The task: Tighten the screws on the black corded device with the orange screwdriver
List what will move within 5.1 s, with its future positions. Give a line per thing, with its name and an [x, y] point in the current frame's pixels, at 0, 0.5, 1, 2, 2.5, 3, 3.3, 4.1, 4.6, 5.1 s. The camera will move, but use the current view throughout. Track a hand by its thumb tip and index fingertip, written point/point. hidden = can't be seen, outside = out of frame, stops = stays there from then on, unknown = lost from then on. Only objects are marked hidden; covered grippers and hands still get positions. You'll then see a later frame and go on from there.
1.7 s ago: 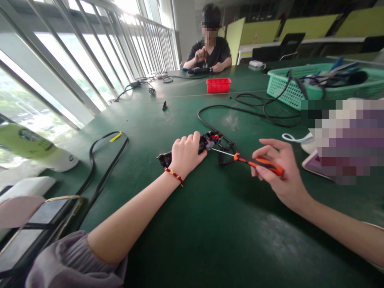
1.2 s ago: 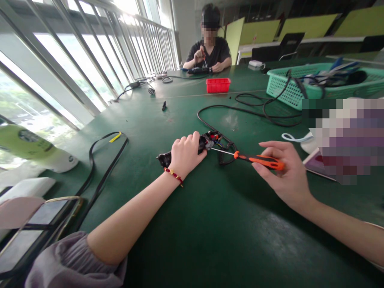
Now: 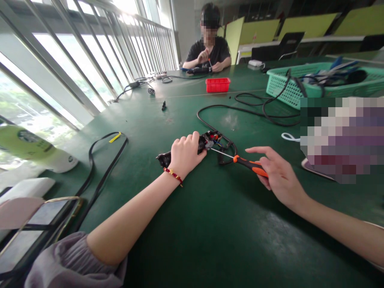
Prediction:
orange and black screwdriver: [246, 163] [250, 159] [249, 160] [232, 183] [233, 182] [234, 183] [233, 182] [246, 196] [245, 195] [259, 180]
black corded device: [190, 151] [190, 151] [191, 151] [150, 157] [101, 161] [105, 163] [106, 159] [202, 146] [199, 146] [199, 146]
small black screw: hidden hidden hidden hidden hidden hidden hidden [140, 159] [143, 170] hidden
left hand: [204, 148]/[197, 141] [203, 148]/[197, 141] [203, 148]/[197, 141] [164, 157]/[155, 158] [120, 155]/[111, 148] [120, 156]/[115, 150] [119, 155]/[115, 144] [191, 141]/[190, 138] [140, 174]/[147, 166] [206, 194]/[211, 190]
right hand: [258, 158]/[247, 154] [258, 159]/[255, 149] [254, 167]/[253, 152] [239, 197]/[225, 193] [239, 196]/[225, 192] [239, 196]/[226, 192] [239, 196]/[226, 191] [249, 211]/[237, 202] [246, 212]/[235, 200] [256, 193]/[247, 183]

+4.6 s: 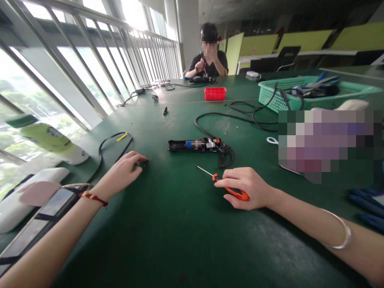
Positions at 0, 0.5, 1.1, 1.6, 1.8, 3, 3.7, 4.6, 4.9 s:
orange and black screwdriver: [225, 184] [235, 171] [237, 158] [237, 161] [239, 162] [231, 167] stops
black corded device: [194, 146] [194, 146] [194, 146] [194, 146] [194, 146] [186, 149] stops
left hand: [141, 167]/[148, 161] [195, 184]/[200, 182] [202, 165]/[207, 164] [203, 164]/[203, 163] [203, 165]/[202, 164] [194, 150]/[196, 151] [194, 153]/[198, 154] [193, 153]/[197, 151] [201, 166]/[202, 165]
right hand: [225, 197]/[217, 189] [232, 182]/[226, 174] [235, 163]/[234, 165] [237, 167]/[233, 170] [239, 167]/[235, 170] [232, 172]/[226, 173] [232, 173]/[223, 173] [231, 170]/[222, 171] [231, 169]/[222, 170]

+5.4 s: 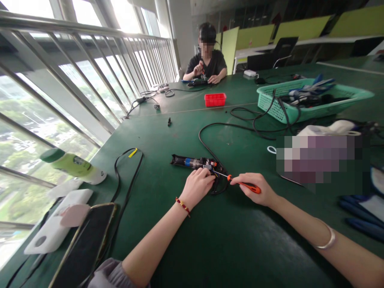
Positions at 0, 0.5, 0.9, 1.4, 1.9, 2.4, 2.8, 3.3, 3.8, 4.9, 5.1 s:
orange and black screwdriver: [238, 182] [239, 173] [243, 169] [245, 168] [242, 168] [241, 169] [246, 170] [243, 160] [238, 159] [227, 157] [227, 161]
left hand: [213, 181]/[215, 179] [206, 177]/[208, 178] [208, 171]/[210, 171] [211, 170]/[213, 169] [211, 169]/[211, 168] [212, 171]/[214, 170] [206, 170]/[202, 154] [210, 171]/[204, 161] stops
right hand: [240, 186]/[231, 186] [243, 175]/[235, 177] [255, 160]/[245, 170] [254, 157]/[246, 168] [251, 158]/[243, 168] [251, 160]/[241, 170] [254, 163]/[252, 168] [245, 151]/[243, 157] [243, 149]/[240, 158] [232, 158]/[234, 147] [224, 152]/[228, 159]

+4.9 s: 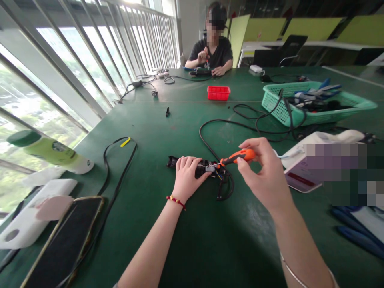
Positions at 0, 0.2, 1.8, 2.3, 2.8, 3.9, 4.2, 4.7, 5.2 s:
orange and black screwdriver: [232, 159] [231, 164] [229, 159] [227, 164] [230, 161] [232, 158] [234, 155] [239, 166] [236, 160]
blue and white work glove: [364, 228] [364, 228] hidden hidden [292, 247] [274, 244] [276, 237] stops
right hand: [238, 160]/[241, 148] [230, 154]/[232, 161] [229, 155]/[233, 156] [228, 161]/[229, 163] [230, 159]/[228, 160] [231, 144]/[230, 158] [238, 152]/[234, 146] [248, 167]/[238, 161] [243, 161]/[239, 151]

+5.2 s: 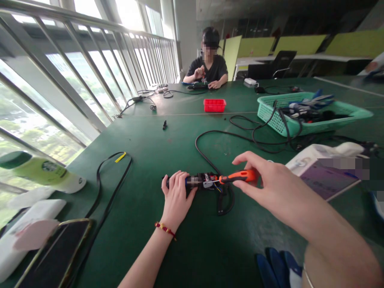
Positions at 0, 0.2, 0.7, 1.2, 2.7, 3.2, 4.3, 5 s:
orange and black screwdriver: [231, 178] [230, 185] [226, 188] [229, 183] hidden [242, 189] [245, 190] [244, 185]
right hand: [238, 180]/[234, 169] [231, 175]/[233, 189] [229, 182]/[220, 187] [234, 174]/[233, 187] unknown

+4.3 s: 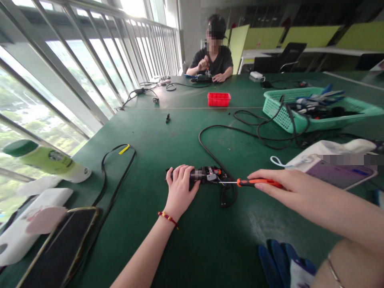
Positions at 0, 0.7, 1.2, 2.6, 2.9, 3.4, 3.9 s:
orange and black screwdriver: [250, 183] [249, 179] [242, 176] [241, 175] [238, 168] [231, 159] [231, 164]
black corded device: [195, 174] [195, 175] [194, 175] [195, 175] [191, 173] [188, 172] [188, 172]
left hand: [197, 180]/[196, 170] [197, 180]/[195, 170] [196, 181]/[195, 171] [197, 180]/[195, 171] [193, 178]/[190, 170] stops
right hand: [254, 180]/[245, 180] [253, 176]/[246, 180] [247, 176]/[240, 165] [246, 165]/[239, 161] [245, 169]/[237, 155] [237, 159]/[235, 149] [233, 158]/[232, 155]

